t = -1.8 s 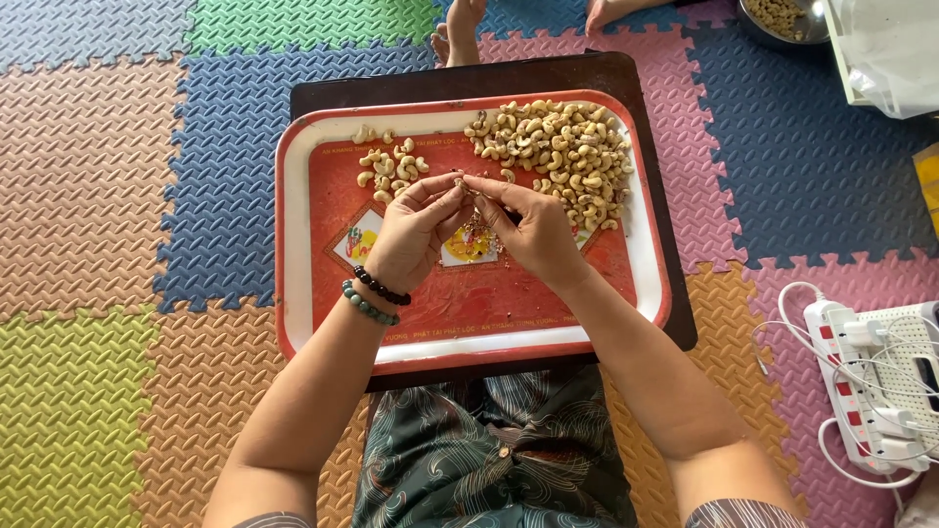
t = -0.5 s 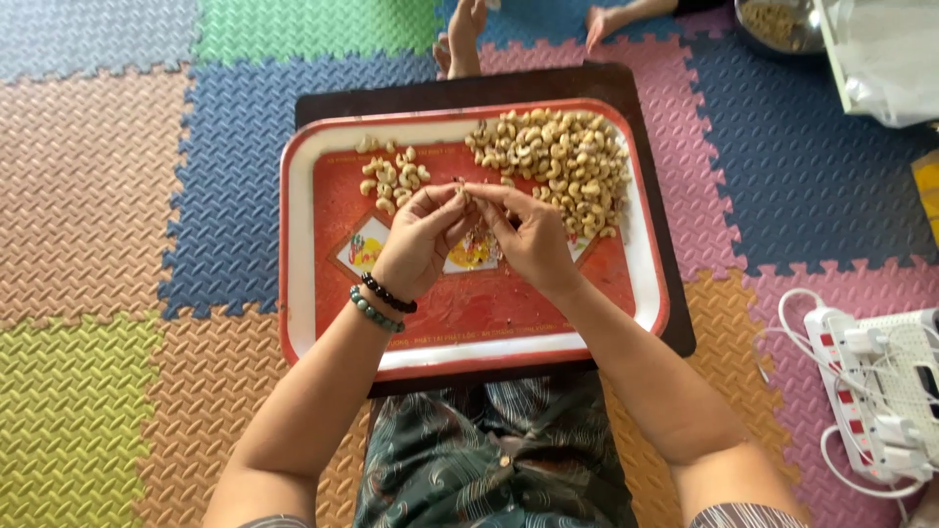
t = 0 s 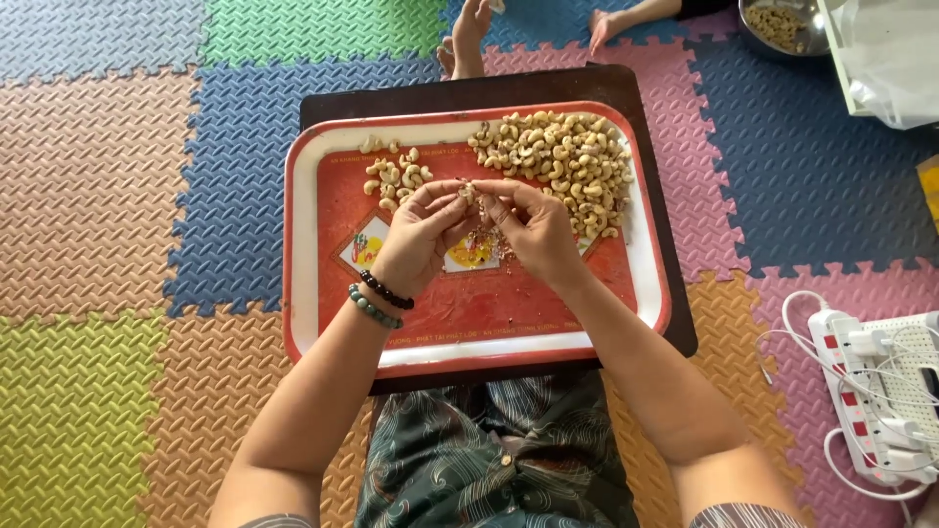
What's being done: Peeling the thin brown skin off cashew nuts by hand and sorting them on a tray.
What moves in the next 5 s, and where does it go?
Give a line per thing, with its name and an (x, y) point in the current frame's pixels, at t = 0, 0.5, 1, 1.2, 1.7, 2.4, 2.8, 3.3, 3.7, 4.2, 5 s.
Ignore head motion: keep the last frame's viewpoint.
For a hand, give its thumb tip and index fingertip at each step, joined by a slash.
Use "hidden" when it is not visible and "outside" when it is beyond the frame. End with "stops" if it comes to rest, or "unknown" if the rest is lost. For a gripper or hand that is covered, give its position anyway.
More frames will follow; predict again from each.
cashew nut: (467, 192) (464, 195) (462, 194) (462, 192) (465, 192) (468, 193) (466, 191) (428, 173) hidden hidden hidden
small pile of peeled cashews: (396, 175) (396, 175) (396, 175) (396, 175) (396, 175) (396, 175) (396, 175) (396, 175) (378, 167) (359, 171) (359, 171)
left hand: (458, 198)/(459, 186) (459, 191)/(464, 190) (453, 189)/(463, 188) (453, 188)/(463, 185) (455, 192)/(464, 190) (460, 194)/(467, 190) (456, 190)/(466, 184) (371, 163)/(354, 144) (441, 161)/(436, 129) (414, 140)/(429, 147) (467, 192)/(467, 168)
right hand: (482, 197)/(471, 183) (483, 209)/(470, 193) (481, 205)/(470, 187) (479, 208)/(467, 186) (480, 205)/(467, 188) (476, 203)/(469, 188) (487, 198)/(477, 174) (496, 192)/(484, 173) (498, 190)/(487, 167) (498, 188)/(487, 171) (483, 200)/(474, 182)

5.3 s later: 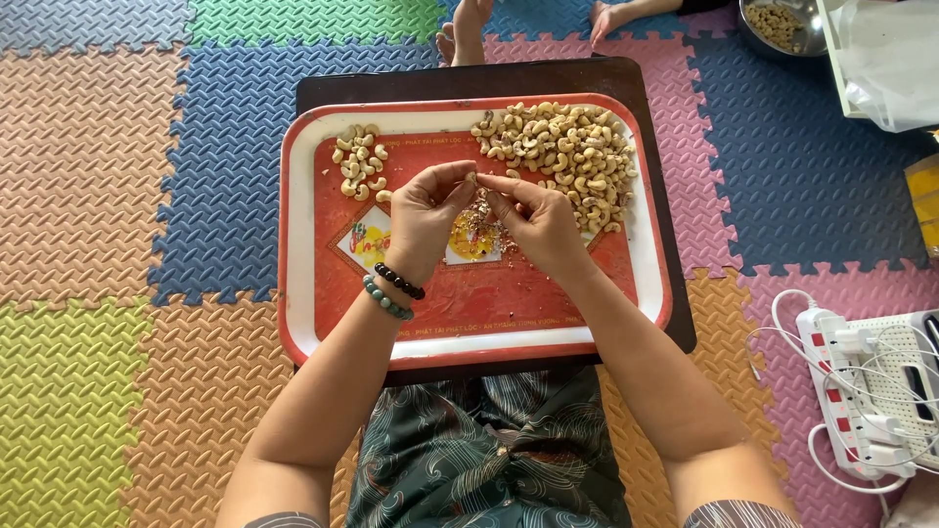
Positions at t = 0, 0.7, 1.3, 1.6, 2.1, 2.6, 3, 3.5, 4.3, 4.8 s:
small dark peeling knife: hidden hidden hidden hidden hidden (518, 209) (514, 208) (521, 208) (591, 238) (518, 204)

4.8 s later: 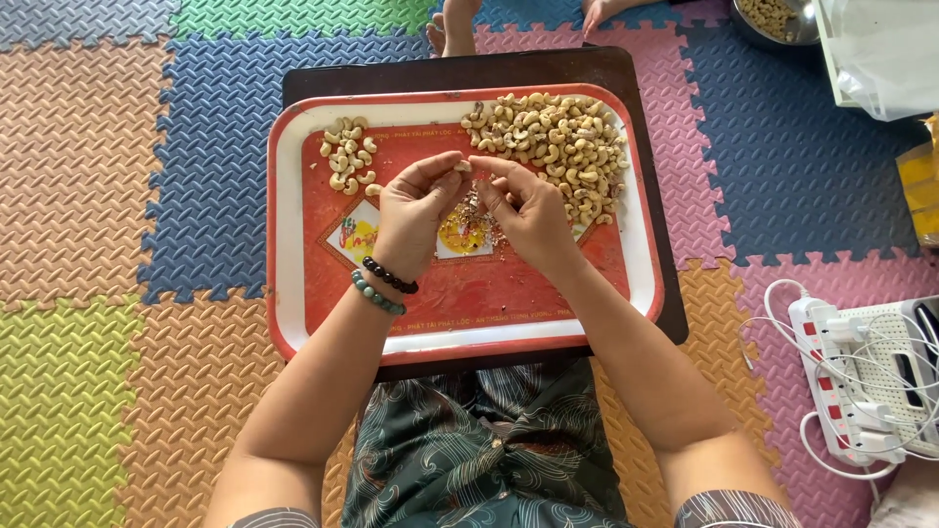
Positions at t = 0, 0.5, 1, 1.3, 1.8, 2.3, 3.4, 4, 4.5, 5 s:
left hand: (455, 175)/(454, 153) (462, 180)/(460, 154) (467, 182)/(463, 158) (469, 184)/(467, 163) (470, 184)/(468, 163) (474, 187)/(473, 171) (473, 186)/(469, 170) (467, 182)/(469, 165) (467, 180)/(467, 162) (476, 185)/(473, 163)

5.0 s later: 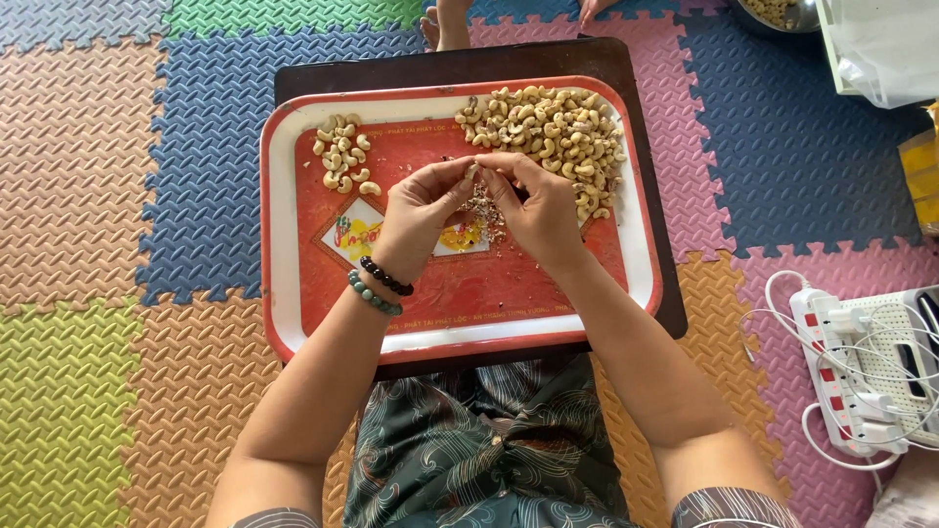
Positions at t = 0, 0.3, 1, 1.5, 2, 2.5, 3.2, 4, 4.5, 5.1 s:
left hand: (473, 182)/(470, 159) (466, 182)/(464, 157) (468, 179)/(462, 155) (465, 170)/(463, 151) (469, 174)/(467, 157) (463, 168)/(466, 154) (463, 170)/(465, 150) (456, 169)/(461, 152) stops

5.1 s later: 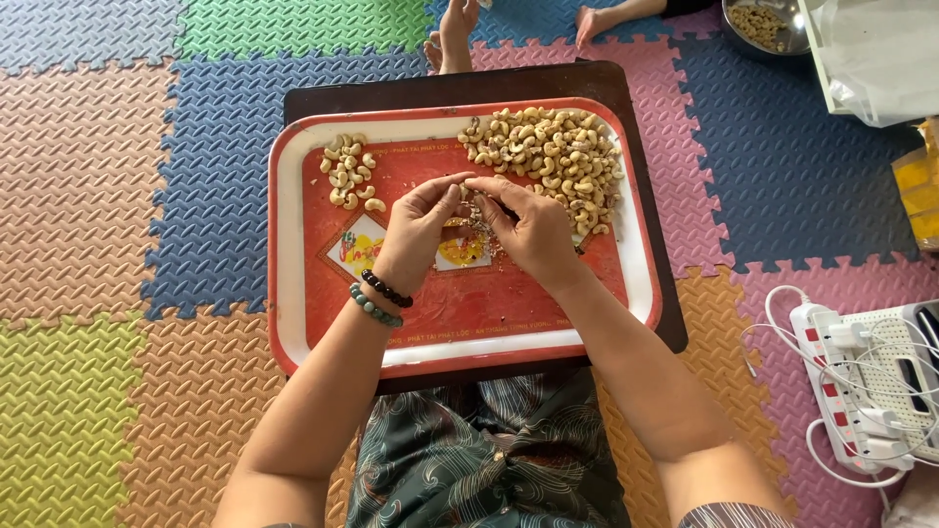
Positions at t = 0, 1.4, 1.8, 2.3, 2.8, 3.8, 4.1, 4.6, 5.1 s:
small dark peeling knife: (508, 211) (510, 210) (558, 166) (538, 178) (519, 189) (518, 195) (514, 203) stops
cashew nut: (465, 192) (466, 194) (399, 210) (399, 210) (399, 210) hidden hidden hidden hidden
cashew nut: hidden hidden (501, 180) (502, 178) (488, 181) (457, 179) (454, 176) (463, 180) (465, 183)
left hand: (455, 187)/(467, 174) (455, 189)/(468, 177) (382, 153)/(376, 127) (469, 203)/(476, 168) (469, 191)/(477, 170) (448, 181)/(448, 166) (455, 193)/(446, 163) (447, 183)/(450, 164) (454, 189)/(454, 164)
right hand: (477, 199)/(467, 185) (475, 198)/(468, 179) (532, 155)/(562, 103) (501, 181)/(504, 137) (493, 192)/(503, 134) (484, 186)/(479, 152) (482, 194)/(473, 166) (477, 202)/(469, 183) (478, 194)/(471, 178)

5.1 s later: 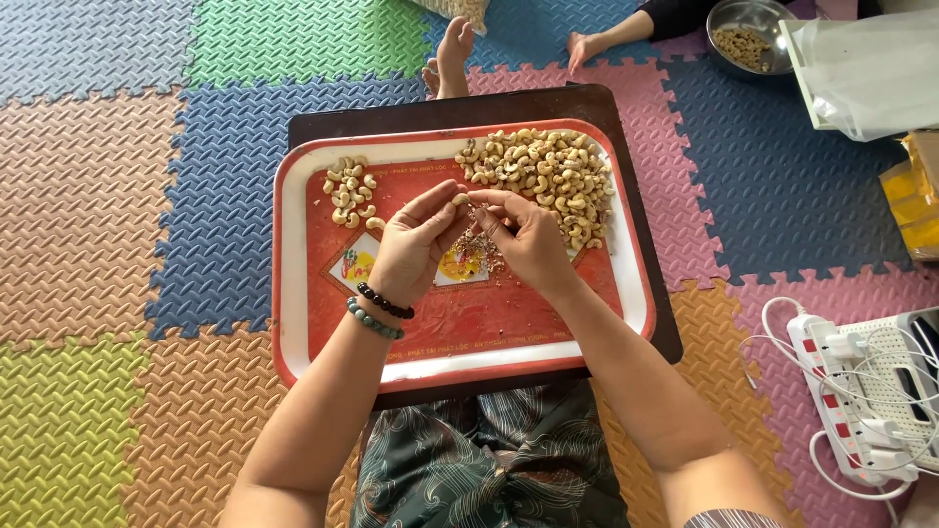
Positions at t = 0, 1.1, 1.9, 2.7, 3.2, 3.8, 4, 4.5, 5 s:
left hand: (450, 205)/(450, 182) (462, 214)/(457, 188) stops

